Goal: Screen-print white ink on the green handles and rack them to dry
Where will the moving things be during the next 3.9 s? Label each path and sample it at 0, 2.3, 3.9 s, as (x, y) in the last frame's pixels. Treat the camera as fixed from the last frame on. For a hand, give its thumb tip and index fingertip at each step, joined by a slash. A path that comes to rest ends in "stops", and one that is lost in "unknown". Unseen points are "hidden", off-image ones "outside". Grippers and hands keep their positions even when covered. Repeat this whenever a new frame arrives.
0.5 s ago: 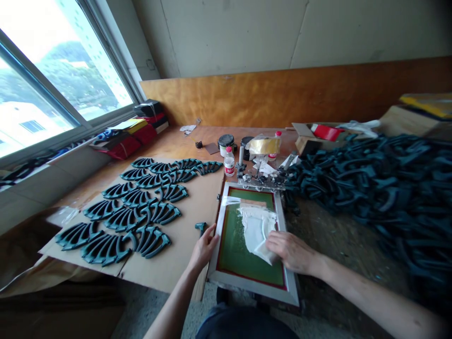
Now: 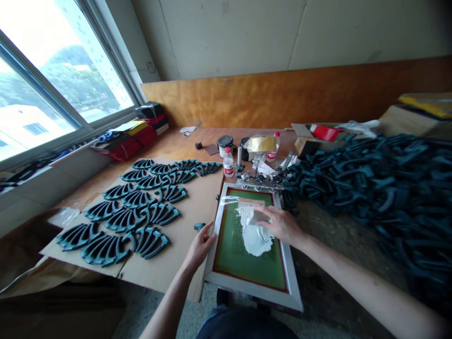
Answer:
screen-printing frame with green mesh: (251, 242) (265, 180) (251, 240)
small ink squeegee: (260, 215) (261, 167) (259, 235)
left hand: (216, 233)/(213, 224) (189, 227)/(191, 226) (217, 233)/(216, 226)
right hand: (260, 224)/(253, 211) (318, 198)/(315, 197) (270, 239)/(264, 243)

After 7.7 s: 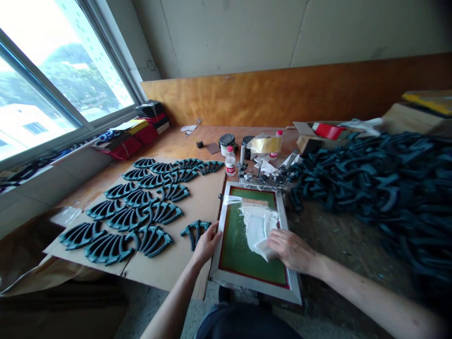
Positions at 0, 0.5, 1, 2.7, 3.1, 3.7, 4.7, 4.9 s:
screen-printing frame with green mesh: (253, 240) (255, 241) (285, 179) (291, 170) (259, 237) (254, 241) (285, 169) (281, 170)
small ink squeegee: (266, 248) (265, 227) (269, 164) (269, 164) (269, 164) (268, 249) hidden hidden
left hand: (221, 232)/(219, 223) (222, 230)/(219, 222) (208, 171)/(220, 177) (204, 169)/(217, 174) (214, 217)/(220, 218) (219, 236)/(218, 227) (206, 166)/(220, 171) (243, 214)/(248, 222)
right hand: (276, 245)/(271, 249) (267, 231)/(261, 225) (279, 216)/(285, 220) (274, 243)/(259, 234) (293, 224)/(286, 220) (274, 245)/(271, 249) (275, 228)/(282, 231) (270, 235)/(272, 238)

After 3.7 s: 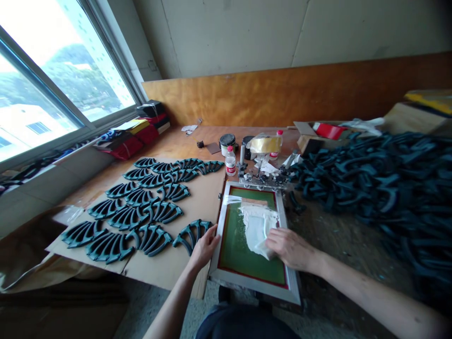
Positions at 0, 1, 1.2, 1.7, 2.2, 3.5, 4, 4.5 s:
screen-printing frame with green mesh: (253, 240) (284, 168) (280, 170) (280, 170) (280, 170) (280, 170) (280, 170) (265, 224)
small ink squeegee: (266, 248) hidden hidden hidden hidden (274, 163) stops
green plastic handle: (207, 227) (207, 227) (207, 227) (207, 227) (209, 231) (214, 176) (211, 175) (210, 177)
green plastic handle: (199, 231) (199, 231) (199, 231) (199, 231) (201, 233) (209, 174) hidden hidden
green plastic handle: (191, 234) (191, 234) (191, 234) (191, 234) (193, 235) (205, 175) hidden hidden
green plastic handle: (183, 242) (183, 242) (183, 242) (183, 242) (187, 240) (196, 175) hidden hidden
green plastic handle: hidden (264, 235) (262, 230) (178, 258) (177, 247) (194, 180) hidden hidden
green plastic handle: hidden hidden hidden hidden (305, 198) hidden (246, 226) hidden
left hand: (218, 235)/(218, 226) (205, 165)/(219, 171) (241, 214)/(247, 221) (180, 250)/(188, 258) (192, 248)/(183, 244) (216, 184)/(211, 180) (213, 176)/(209, 171) (212, 195)/(222, 202)
right hand: (273, 244)/(270, 249) (274, 228)/(281, 230) (269, 234)/(271, 238) unknown

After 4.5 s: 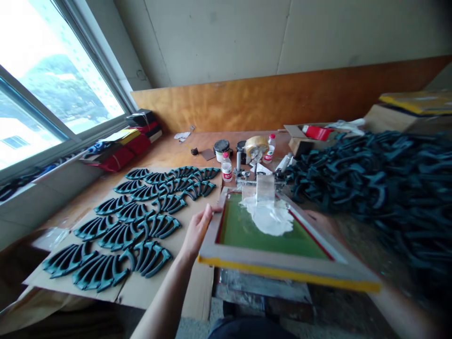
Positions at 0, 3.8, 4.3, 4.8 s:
screen-printing frame with green mesh: (268, 233) (283, 175) (262, 248) (258, 246)
small ink squeegee: (266, 187) (266, 187) (266, 187) (271, 254)
left hand: (212, 207)/(223, 212) (204, 183)/(215, 187) (222, 239)/(218, 229) (223, 242)/(219, 233)
right hand: (300, 214)/(296, 213) (274, 245)/(263, 242) (280, 214)/(277, 201) (279, 250)/(275, 257)

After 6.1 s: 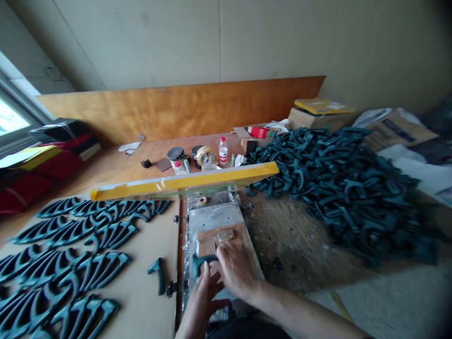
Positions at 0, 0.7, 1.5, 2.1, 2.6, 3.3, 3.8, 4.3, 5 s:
screen-printing frame with green mesh: (194, 183) (194, 183) (214, 253) (211, 257) (211, 258) (199, 183) (199, 183) (199, 183) (205, 257)
small ink squeegee: hidden hidden (216, 203) (228, 260) (217, 220) hidden hidden (217, 199) (217, 199)
green plastic handle: (205, 262) (148, 280) (145, 283) (142, 287) stops
green plastic handle: hidden hidden hidden hidden hidden (221, 242) (135, 299) (139, 297) hidden
left hand: (204, 258)/(214, 262) (159, 283)/(154, 278) (157, 255)/(169, 249) (178, 267)/(176, 256) (174, 266)/(171, 253) (162, 220)/(175, 224) (150, 278)/(159, 288) (152, 286)/(146, 313) (149, 250)/(165, 247)
right hand: (214, 263)/(216, 260) (318, 189)/(318, 196) (246, 218)/(239, 216) (234, 254)/(231, 261) (217, 228)/(209, 217) (231, 242)/(232, 241) (289, 195)/(282, 190) (286, 192)/(291, 190) (244, 226)/(241, 224)

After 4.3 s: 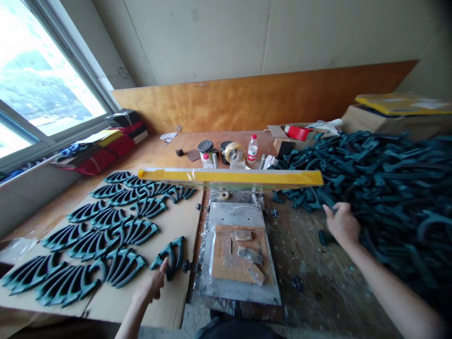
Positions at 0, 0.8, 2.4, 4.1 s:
screen-printing frame with green mesh: (230, 179) (222, 251) (225, 191) (221, 256)
green plastic handle: (161, 264) hidden hidden (134, 283)
green plastic handle: (325, 200) hidden (243, 245) hidden
left hand: (172, 259)/(165, 279) (174, 229)/(187, 230) (159, 184)/(183, 189) (175, 236)/(186, 233)
right hand: (323, 208)/(331, 207) (265, 232)/(261, 228) (252, 230)/(259, 231) (267, 231)/(266, 229)

